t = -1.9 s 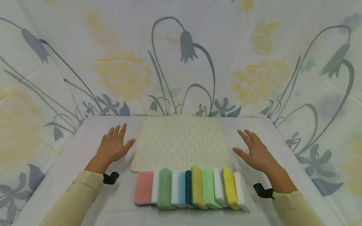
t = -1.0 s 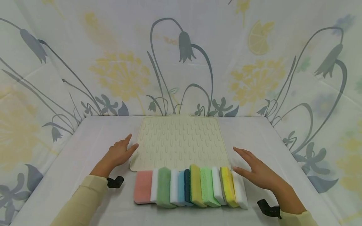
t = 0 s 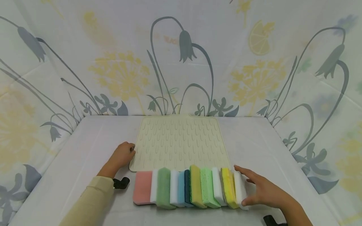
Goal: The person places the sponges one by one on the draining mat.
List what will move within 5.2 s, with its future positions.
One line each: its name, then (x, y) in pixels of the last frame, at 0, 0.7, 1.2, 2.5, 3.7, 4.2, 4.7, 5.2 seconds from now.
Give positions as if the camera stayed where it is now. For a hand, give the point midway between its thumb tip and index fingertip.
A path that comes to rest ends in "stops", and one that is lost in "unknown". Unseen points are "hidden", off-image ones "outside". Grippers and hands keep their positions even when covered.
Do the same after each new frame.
white sponge: (240, 190) (242, 189) (240, 180) (212, 146) (190, 132) (181, 129) (175, 127) (170, 126)
right hand: (238, 182) (241, 186) (239, 177) (211, 145) (188, 132) (179, 129) (174, 127) (169, 126)

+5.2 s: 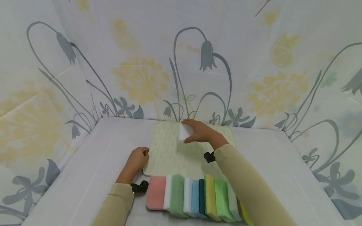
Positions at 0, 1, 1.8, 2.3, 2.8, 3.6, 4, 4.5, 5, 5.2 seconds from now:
white sponge: (186, 132) (173, 130) (166, 131) stops
right hand: (184, 131) (172, 130) (166, 131) (164, 132) (163, 131) (162, 132) (162, 131) (167, 131) (173, 135) (176, 136)

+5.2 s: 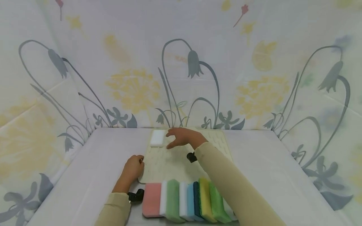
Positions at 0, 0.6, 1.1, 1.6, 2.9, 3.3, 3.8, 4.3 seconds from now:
right hand: (168, 142) (175, 149) (184, 154) (194, 158) (223, 169) (231, 175) (238, 183) (240, 190)

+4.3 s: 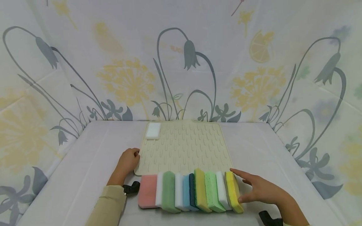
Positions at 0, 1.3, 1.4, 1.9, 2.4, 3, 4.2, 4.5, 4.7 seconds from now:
yellow sponge with scouring pad: (234, 192) (233, 192) (233, 192) (232, 185) (227, 176) (218, 167) (196, 155) (192, 150) (189, 149)
right hand: (235, 182) (235, 185) (235, 185) (234, 178) (230, 170) (221, 161) (200, 150) (197, 146) (194, 145)

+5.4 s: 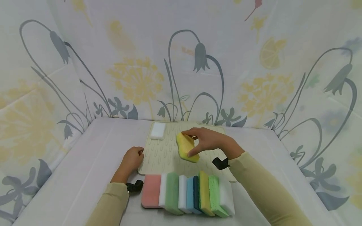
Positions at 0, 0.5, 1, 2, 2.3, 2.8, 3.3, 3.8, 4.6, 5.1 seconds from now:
yellow sponge with scouring pad: (187, 148) (179, 146) (172, 145) (158, 147) (156, 147) (155, 150) stops
right hand: (186, 143) (177, 142) (170, 141) (156, 144) (154, 145) (153, 149) (153, 150) (153, 149) (159, 149) (163, 148)

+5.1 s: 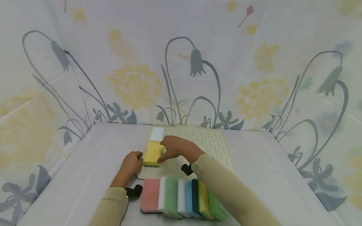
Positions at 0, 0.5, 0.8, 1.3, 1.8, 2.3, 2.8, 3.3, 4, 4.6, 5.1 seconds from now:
right hand: (161, 152) (169, 153) (173, 154) (184, 155) (195, 157) (202, 162) (208, 168) (217, 176) (223, 186) (223, 191) (223, 190)

